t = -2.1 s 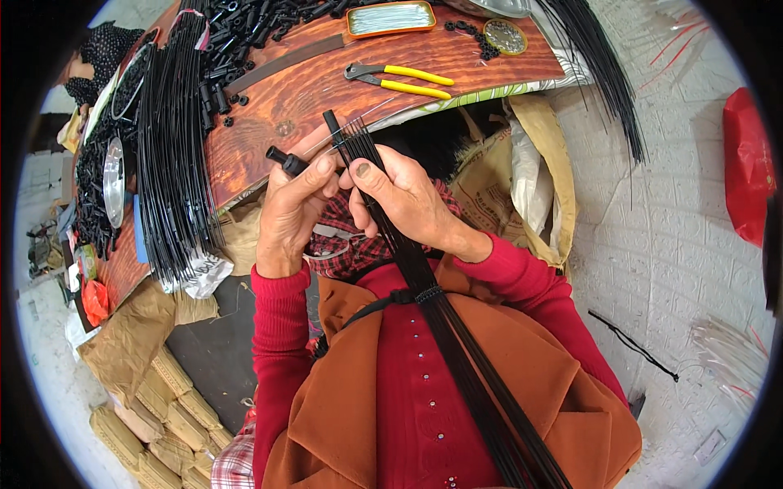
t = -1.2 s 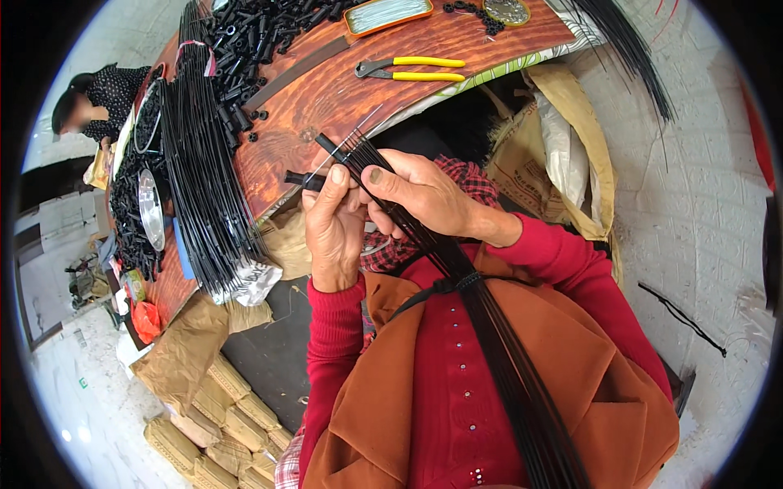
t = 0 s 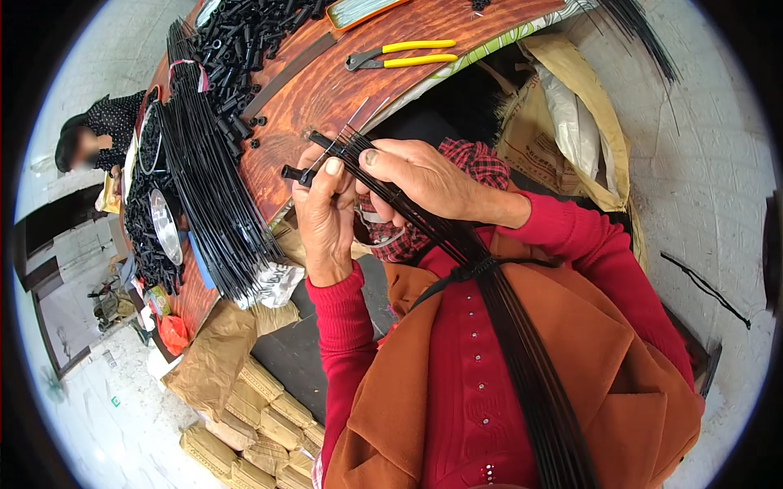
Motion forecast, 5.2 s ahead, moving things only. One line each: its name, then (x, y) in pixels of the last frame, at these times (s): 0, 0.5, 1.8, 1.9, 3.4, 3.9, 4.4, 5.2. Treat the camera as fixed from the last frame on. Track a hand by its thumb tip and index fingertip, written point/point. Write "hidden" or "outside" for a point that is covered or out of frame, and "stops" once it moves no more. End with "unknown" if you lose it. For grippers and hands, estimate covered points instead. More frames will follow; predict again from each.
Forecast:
black umbrella rib frame: (481, 265) (480, 270) (488, 259) (488, 259) (421, 321) (403, 328) (411, 323) (415, 322)
black plastic umbrella runner: (298, 175) (296, 186) (304, 179) (305, 179) (241, 202) (248, 237) (252, 236) (265, 212)
left hand: (343, 172)/(339, 148) (337, 183)/(341, 162) (343, 184)/(346, 156) (343, 185)/(347, 158) (237, 202)/(249, 184) (274, 239)/(290, 233) (282, 228)/(289, 237) (294, 214)/(298, 224)
right hand: (381, 164)/(378, 196) (378, 175)/(368, 197) (389, 170)/(377, 204) (389, 170)/(377, 205) (322, 222)/(311, 223) (315, 233)/(308, 237) (323, 230)/(314, 231) (327, 226)/(324, 229)

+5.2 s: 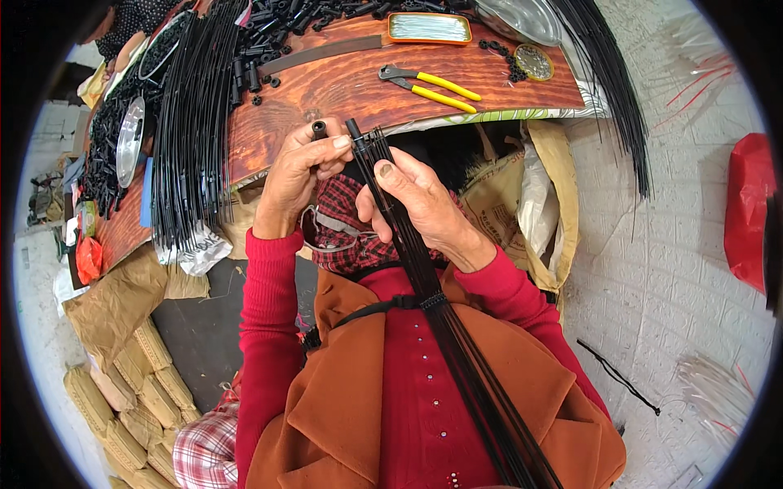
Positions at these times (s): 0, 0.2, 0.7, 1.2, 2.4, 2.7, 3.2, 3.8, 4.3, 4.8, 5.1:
black umbrella rib frame: (431, 297) (422, 304) (400, 311) (393, 311) (380, 321) (384, 319) (390, 317) (392, 314) (390, 316) (394, 318) (404, 314)
black plastic umbrella runner: (319, 131) (316, 137) (271, 131) (286, 116) (285, 140) (285, 142) (292, 137) (302, 137) stops
left hand: (351, 147)/(344, 160) (346, 148)/(337, 160) (289, 148)/(306, 131) (284, 121)/(320, 97) (293, 155)/(321, 133) (297, 158)/(324, 136) (305, 154)/(328, 134) (316, 189)/(326, 139) (322, 192)/(328, 141) (323, 194)/(331, 143) (324, 195)/(334, 135)
right hand: (391, 170)/(368, 177) (385, 176)/(363, 183) (366, 185)/(341, 179) (349, 186)/(326, 188) (340, 197)/(324, 206) (343, 197)/(324, 198) (352, 196)/(327, 192) (357, 193)/(332, 192) (355, 198)/(333, 199) (356, 203)/(334, 201) (362, 195)/(336, 197)

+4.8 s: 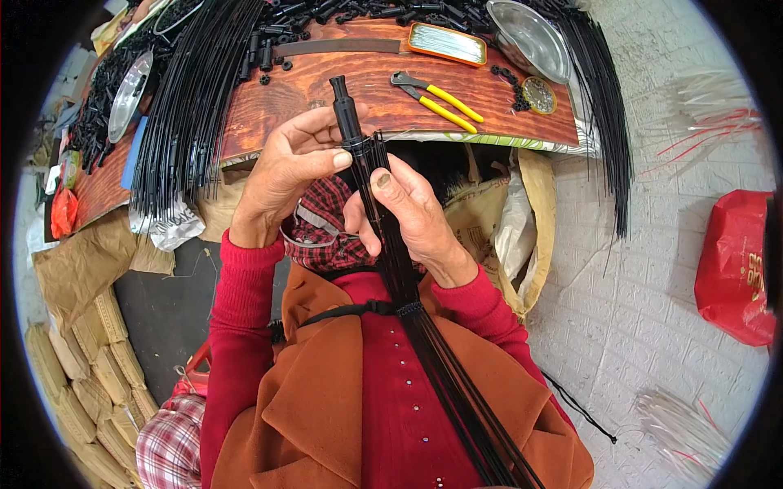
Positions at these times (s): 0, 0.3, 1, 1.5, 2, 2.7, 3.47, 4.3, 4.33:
black umbrella rib frame: (407, 306) (420, 301) (414, 298) (408, 114) (386, 61) (487, 96) (501, 109) (525, 117) (522, 119)
black plastic umbrella runner: (344, 106) (345, 99) (345, 70) outside outside outside outside outside outside
left hand: (354, 166)/(367, 119) (360, 166)/(373, 111) (352, 126)/(371, 97) (372, 56)/(367, 24) (439, 25)/outside (484, 18)/(475, 23) (521, 38)/(497, 21) (541, 44)/(517, 21) (537, 43)/(513, 21)
right hand: (394, 179)/(360, 177) (403, 172)/(366, 172) (390, 144)/(359, 138) (435, 39)/(397, 37) (419, 23)/outside (503, 66)/(512, 46) (507, 77)/(499, 109) (536, 92)/(515, 94) (535, 90)/(516, 92)

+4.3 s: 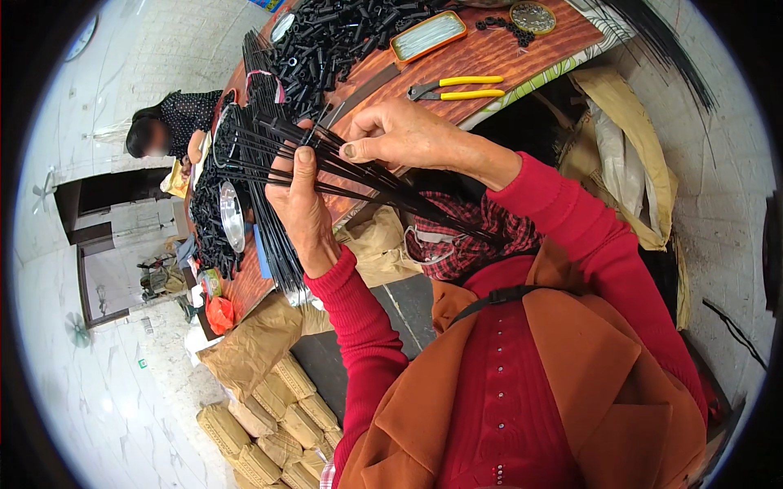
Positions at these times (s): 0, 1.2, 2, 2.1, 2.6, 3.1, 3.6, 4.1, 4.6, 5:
black umbrella rib frame: (366, 178) (337, 194) (323, 227) (323, 227) (323, 225) (341, 220) (357, 226) (343, 219) (349, 207) (347, 207)
black plastic umbrella runner: (289, 130) (261, 149) (263, 181) (263, 181) (262, 180) (281, 177) (290, 181) (279, 173) (288, 157) (279, 153)
left hand: (314, 154)/(312, 135) (282, 171)/(285, 148) (285, 204)/(282, 182) (287, 203)/(285, 180) (286, 204)/(284, 182) (306, 198)/(303, 176) (322, 200)/(316, 176) (303, 195)/(295, 155) (305, 180)/(309, 165) (301, 177)/(300, 161)
right hand: (352, 161)/(362, 157) (333, 177)/(349, 172) (327, 207)/(348, 203) (328, 206)/(350, 202) (329, 203)/(351, 198) (331, 194)/(367, 195) (344, 200)/(377, 201) (329, 198)/(370, 197) (338, 181)/(354, 175) (346, 183)/(354, 177)

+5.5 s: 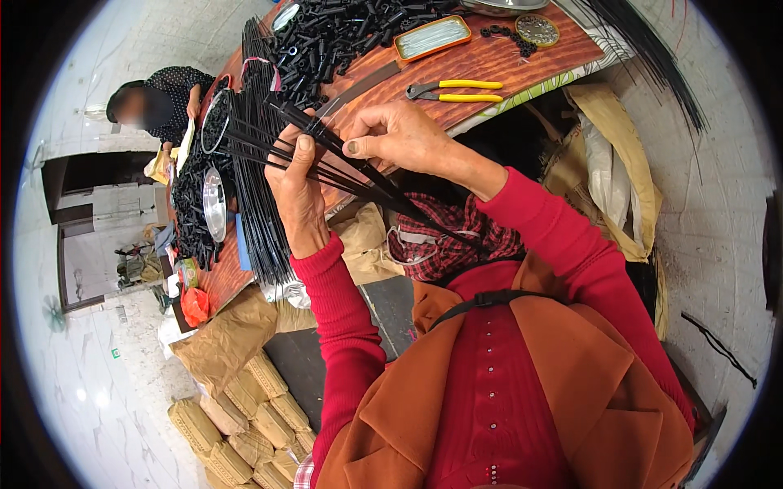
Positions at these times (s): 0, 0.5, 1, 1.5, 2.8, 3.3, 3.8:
black umbrella rib frame: (361, 181) (357, 177) (351, 190) (354, 190) (377, 187) (365, 192) (354, 205)
black plastic umbrella runner: (296, 117) (296, 111) (278, 118) (287, 124) (316, 128) (311, 131) (297, 146)
left hand: (317, 142)/(318, 123) (316, 141)/(316, 119) (312, 147)/(304, 117) (322, 154)/(312, 124) (348, 155)/(336, 130) (341, 154)/(331, 134) (328, 171)/(322, 149)
right hand: (358, 153)/(366, 155) (357, 154)/(369, 144) (339, 167)/(360, 156) (347, 141)/(356, 131) (370, 160)/(380, 144) (369, 162)/(375, 155) (359, 187)/(365, 173)

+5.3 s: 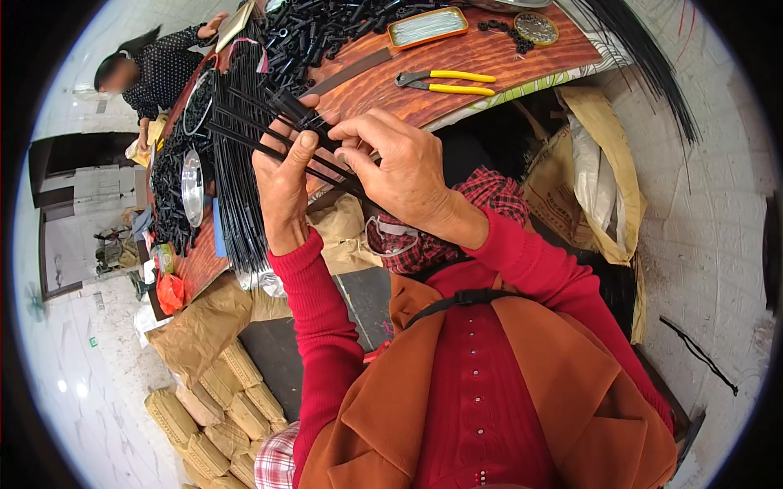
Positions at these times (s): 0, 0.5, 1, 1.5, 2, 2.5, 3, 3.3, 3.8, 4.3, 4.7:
black umbrella rib frame: (347, 178) (350, 171) (347, 152) (353, 154) (333, 168) (321, 189) (315, 183) (319, 179) (312, 177) stops
black plastic umbrella runner: (294, 109) (294, 107) (300, 97) (309, 107) (293, 111) (281, 124) (278, 122) (276, 119) (272, 121) (272, 126) (275, 128)
left hand: (324, 139)/(318, 111) (321, 133)/(318, 107) (329, 123)/(323, 98) (336, 132)/(329, 105) (321, 140)/(319, 109) (312, 150)/(305, 126) (307, 148)/(301, 131) (307, 144)/(302, 128) (304, 146)/(297, 123) (304, 154)/(298, 127) (308, 156)/(303, 131)
right hand: (356, 159)/(354, 144) (354, 151)/(350, 140) (357, 140)/(365, 129) (363, 143)/(369, 132) (350, 157)/(359, 145) (333, 162)/(340, 152) (333, 158)/(340, 140) (335, 156)/(335, 111) (332, 158)/(326, 125) (329, 158)/(326, 134) (327, 151)/(326, 137)

